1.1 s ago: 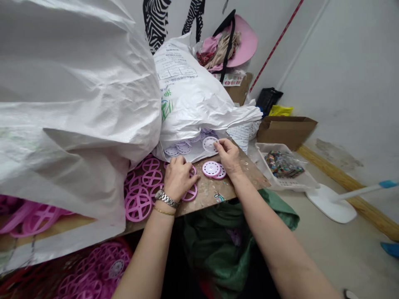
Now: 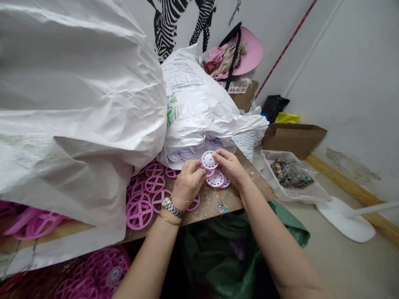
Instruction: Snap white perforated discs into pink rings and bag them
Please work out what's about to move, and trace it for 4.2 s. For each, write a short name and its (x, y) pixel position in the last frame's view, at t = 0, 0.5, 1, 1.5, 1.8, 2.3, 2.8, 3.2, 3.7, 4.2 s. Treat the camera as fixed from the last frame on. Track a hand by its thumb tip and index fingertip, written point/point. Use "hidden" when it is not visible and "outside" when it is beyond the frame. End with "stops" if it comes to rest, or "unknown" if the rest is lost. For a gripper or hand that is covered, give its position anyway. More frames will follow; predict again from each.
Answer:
white perforated disc: (209, 159) (205, 165) (204, 167) (206, 168) (205, 166) (232, 160) (249, 168) (247, 169) stops
pink spoked ring: (208, 169) (204, 165) (204, 166) (206, 166) (205, 166) (233, 162) (249, 170) (247, 171) stops
left hand: (208, 173)/(207, 175) (207, 170)/(204, 165) (206, 167)/(206, 168) (206, 170)/(207, 169) (204, 171)/(204, 167) (198, 165)/(196, 159) (201, 168)/(202, 165) (203, 170)/(205, 169) stops
right hand: (213, 155)/(214, 158) (208, 161)/(208, 156) (207, 164)/(204, 161) (208, 164)/(207, 164) (207, 169)/(204, 161) (234, 166)/(236, 155) (254, 173)/(254, 165) (252, 173)/(252, 166) (252, 174)/(251, 167) (249, 173)/(249, 166)

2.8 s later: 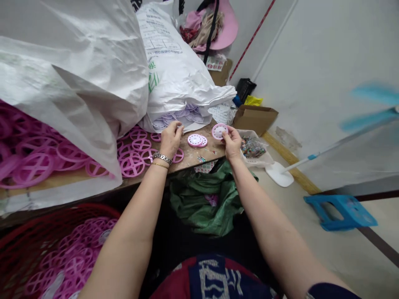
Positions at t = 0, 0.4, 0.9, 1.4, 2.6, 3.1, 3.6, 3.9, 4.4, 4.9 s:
white perforated disc: (219, 131) (218, 132) (219, 132) (217, 133) (206, 133) stops
pink spoked ring: (219, 131) (218, 132) (219, 132) (217, 133) (206, 134) stops
pink spoked ring: (178, 155) (178, 155) (178, 155) (178, 155) (178, 155) (178, 155) (176, 151) (183, 132) (180, 135) (178, 133)
left hand: (183, 127)/(183, 126) (185, 128)/(186, 128) (185, 129)/(187, 129) (185, 129)/(187, 130) (178, 120)/(177, 119) (164, 114)/(164, 113) (169, 116)/(170, 117) (178, 120)/(180, 125) (180, 124)/(179, 128) (178, 124)/(175, 126)
right hand: (222, 131)/(223, 127) (221, 131)/(222, 128) (221, 131)/(221, 129) (219, 131)/(219, 128) (210, 129)/(210, 127) (202, 133)/(200, 129) (179, 152)/(179, 155) (186, 136)/(185, 138) (197, 115)/(199, 116) (192, 120)/(196, 117)

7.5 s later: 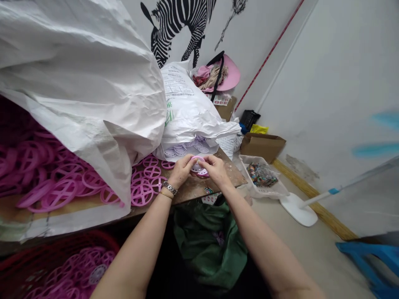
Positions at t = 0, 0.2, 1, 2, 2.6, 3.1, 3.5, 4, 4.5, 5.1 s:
pink spoked ring: (199, 161) (200, 162) (203, 166) (193, 167) stops
white perforated disc: hidden hidden hidden (204, 148) (204, 161) (197, 167) (199, 169) (198, 178) (196, 182) (194, 181)
pink spoked ring: (168, 164) (168, 164) (168, 164) hidden (178, 167) (194, 173) (194, 173) (198, 176) (196, 181) (194, 181)
left hand: (198, 159)/(199, 162) (202, 165)/(202, 161) (190, 157)/(189, 155) (183, 163)/(183, 166) (179, 167)/(177, 170) (194, 178)/(195, 178) (199, 174)/(194, 170) (200, 175)/(200, 175) (198, 184)/(199, 179) (191, 184)/(188, 173)
right hand: (200, 162)/(201, 163) (202, 162)/(202, 163) (207, 163)/(204, 161) (208, 150)/(207, 152) (209, 159)/(208, 163) (202, 163)/(203, 167) (204, 167)/(204, 166) (202, 175)/(200, 175) (199, 179)/(197, 180) (199, 177)/(195, 174)

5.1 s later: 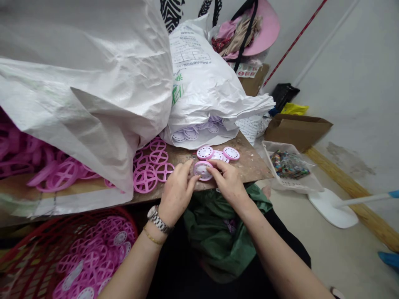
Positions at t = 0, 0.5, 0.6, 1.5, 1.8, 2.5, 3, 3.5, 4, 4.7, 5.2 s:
white perforated disc: (203, 170) (192, 165) stops
pink spoked ring: (203, 170) (192, 166) stops
pink spoked ring: (165, 172) (165, 172) (164, 172) (173, 170) (177, 167) (177, 166) (177, 167) (189, 170) (189, 178) (186, 173) (184, 164)
white perforated disc: hidden hidden hidden hidden hidden (187, 136) (191, 167) (190, 173) (189, 181) (187, 174) (184, 164)
left hand: (198, 174)/(196, 161) (175, 189)/(182, 181) (172, 189)/(177, 183) (172, 168)/(174, 169) (175, 166)/(175, 169) (174, 167)/(175, 168) (176, 167)/(177, 168) (184, 174)/(188, 170) (188, 176)/(191, 176) (189, 180)/(184, 163) (169, 180)/(171, 173)
right hand: (209, 166)/(204, 163) (185, 173)/(182, 170) (170, 177)/(170, 175) (176, 174)/(175, 174) (191, 140)/(195, 140) (194, 136)/(191, 135) (195, 163)/(194, 152) (192, 170)/(193, 164) (191, 174)/(191, 176) (192, 166)/(186, 166) (181, 160)/(178, 158)

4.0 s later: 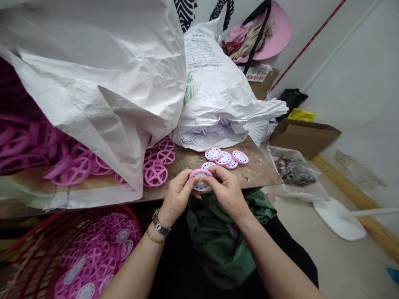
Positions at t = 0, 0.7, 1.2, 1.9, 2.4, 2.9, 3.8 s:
pink spoked ring: (201, 179) (198, 174) (195, 165) (197, 164) stops
white perforated disc: (201, 182) (198, 175) (195, 164) (197, 164) stops
pink spoked ring: hidden hidden hidden (177, 155) (184, 171) (184, 170) (199, 186)
white perforated disc: hidden hidden hidden hidden hidden (198, 141) (209, 180)
left hand: (200, 177)/(202, 177) (200, 181)/(194, 164) (181, 180)/(182, 173) (175, 173)/(175, 166) (181, 166)/(183, 166) (181, 166)/(183, 166) (190, 188)/(199, 183)
right hand: (203, 175)/(203, 178) (204, 168)/(197, 167) (192, 161)/(188, 158) (181, 164)/(181, 165) (196, 149)/(195, 149) (197, 143)/(202, 138) (211, 176)/(210, 179)

